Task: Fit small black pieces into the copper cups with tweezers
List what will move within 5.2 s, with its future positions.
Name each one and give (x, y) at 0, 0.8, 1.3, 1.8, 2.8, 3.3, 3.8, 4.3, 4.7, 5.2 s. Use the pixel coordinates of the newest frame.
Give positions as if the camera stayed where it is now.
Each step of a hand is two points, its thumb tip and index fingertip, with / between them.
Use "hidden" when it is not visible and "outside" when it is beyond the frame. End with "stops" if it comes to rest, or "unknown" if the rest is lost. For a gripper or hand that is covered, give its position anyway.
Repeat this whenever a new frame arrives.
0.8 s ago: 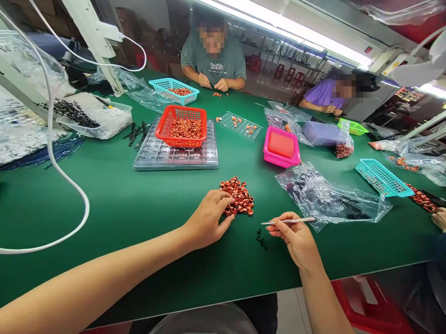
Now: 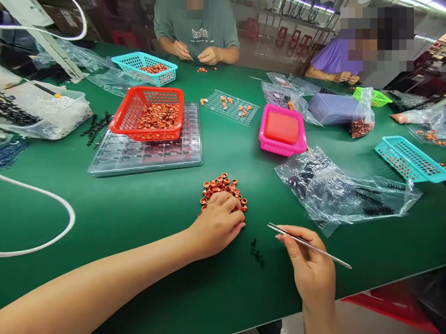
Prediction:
metal tweezers: (309, 246) (360, 318) (306, 260) (298, 257) (261, 254) (257, 257) (254, 256) (257, 254) (268, 249) (276, 238)
copper cup: hidden (241, 263) (239, 249) (240, 243) (231, 233) (232, 238) (232, 238) (229, 235) (231, 234) (233, 235)
left hand: (192, 219)/(191, 222) (186, 253)/(193, 249) (184, 248)/(188, 246) (189, 253)/(192, 249) (187, 242)/(200, 241) (193, 249)/(200, 245) (192, 251)/(193, 245) (190, 250)/(197, 246) (191, 251)/(197, 247) (189, 243)/(198, 242)
right hand: (237, 236)/(237, 227) (269, 271)/(259, 263) (238, 229)/(231, 222) (233, 246)/(233, 238) (218, 261)/(215, 254) (212, 264)/(205, 254) (210, 262)/(205, 254) (214, 262)/(209, 255) (224, 257)/(225, 250) (227, 243)/(227, 240)

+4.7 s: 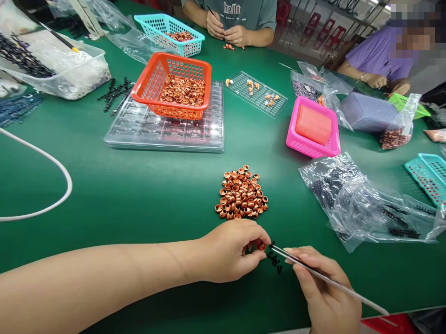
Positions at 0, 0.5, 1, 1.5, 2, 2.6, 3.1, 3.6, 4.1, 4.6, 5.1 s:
metal tweezers: (328, 280) (331, 268) (323, 268) (322, 269) (321, 273) (337, 302) (319, 297) (314, 305) (298, 310) stops
left hand: (213, 255)/(219, 251) (211, 246)/(220, 245) (211, 246)/(220, 246) (211, 247)/(220, 245) stops
right hand: (248, 268)/(252, 262) (250, 251)/(249, 248) (246, 253)/(246, 251) (246, 251)/(244, 247) (244, 253)/(243, 250) (245, 271)/(250, 268) (233, 271)/(236, 266) (229, 272)/(231, 268) (225, 276)/(224, 271) stops

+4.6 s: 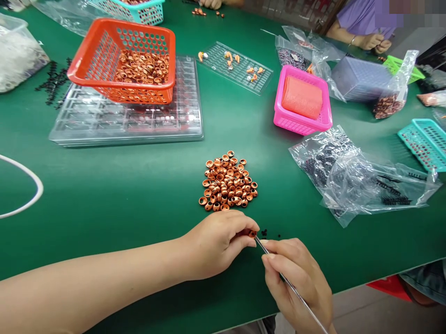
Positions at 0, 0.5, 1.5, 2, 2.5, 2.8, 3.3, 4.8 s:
metal tweezers: (293, 288) (294, 287) (309, 292) (323, 291) (316, 290) (314, 291) (312, 295) outside
copper cup: (252, 234) (251, 235) (257, 238) (257, 239) (257, 241) (256, 240) (253, 242) (263, 247)
left hand: (205, 237)/(209, 236) (203, 238)/(207, 239) (203, 239)/(210, 241) (204, 239)/(211, 239) (204, 240)/(211, 241) (204, 240)/(211, 242) (201, 241)/(208, 247) (207, 247)/(215, 242)
right hand: (220, 262)/(216, 260) (221, 263)/(217, 260) (222, 259)/(221, 259) (230, 260)/(233, 259) (225, 260)/(226, 257) (224, 261)/(226, 258) (225, 264)/(223, 261) (233, 269)/(226, 258)

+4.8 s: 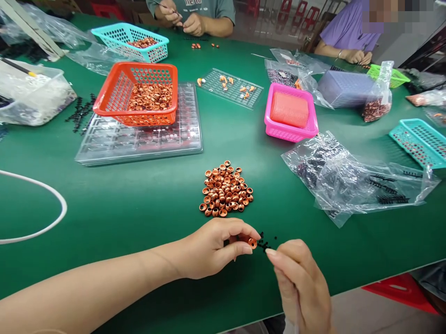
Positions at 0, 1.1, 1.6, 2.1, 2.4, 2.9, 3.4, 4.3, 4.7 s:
metal tweezers: (288, 322) (267, 309) (265, 308) (276, 295) (285, 290) (284, 289) (282, 290) (353, 267) (326, 256)
copper cup: (252, 243) (251, 253) (249, 254) (231, 257) (226, 256) (222, 258) (222, 258) hidden hidden
left hand: (202, 246)/(211, 243) (201, 259)/(211, 262) (199, 260)/(210, 263) (175, 263)/(184, 261) (174, 262)/(178, 259) (172, 243)/(172, 230) (183, 215)/(185, 214) (193, 234)/(195, 233) (191, 234)/(195, 233)
right hand: (227, 267)/(218, 254) (210, 271)/(201, 262) (207, 270)/(200, 263) (211, 264)/(206, 261) (218, 258)/(215, 255) (219, 257)/(217, 255) (218, 258)/(217, 256) (275, 251)/(259, 244) (253, 249)/(249, 241)

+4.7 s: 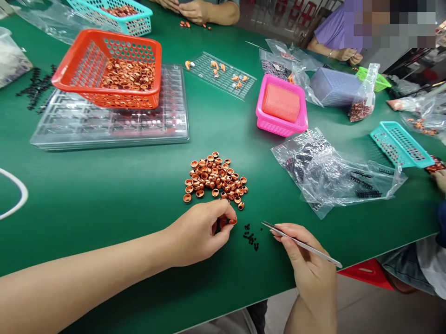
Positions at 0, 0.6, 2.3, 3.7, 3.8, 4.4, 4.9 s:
metal tweezers: (302, 244) (298, 249) hidden (259, 269) stops
left hand: (176, 226)/(181, 225) (179, 222)/(182, 223) (180, 228)/(183, 226) (179, 231)/(185, 230) (179, 231)/(185, 230) (179, 231)/(194, 228) (181, 230)/(192, 230)

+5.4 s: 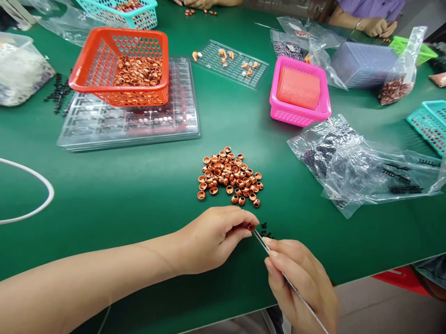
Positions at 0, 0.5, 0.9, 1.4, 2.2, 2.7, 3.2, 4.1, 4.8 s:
metal tweezers: (291, 282) (293, 283) (293, 283) (306, 281) (319, 287) (318, 285) (316, 286) stops
copper cup: (250, 226) (251, 226) (251, 227) (251, 229) (259, 233) stops
left hand: (199, 229)/(209, 229) (199, 229)/(209, 229) (199, 228)/(210, 228) (199, 230)/(209, 231) (203, 234)/(215, 232) stops
right hand: (221, 265)/(219, 258) (222, 266)/(220, 258) (223, 265)/(220, 256) (227, 262)/(226, 254) (232, 261)/(232, 256) stops

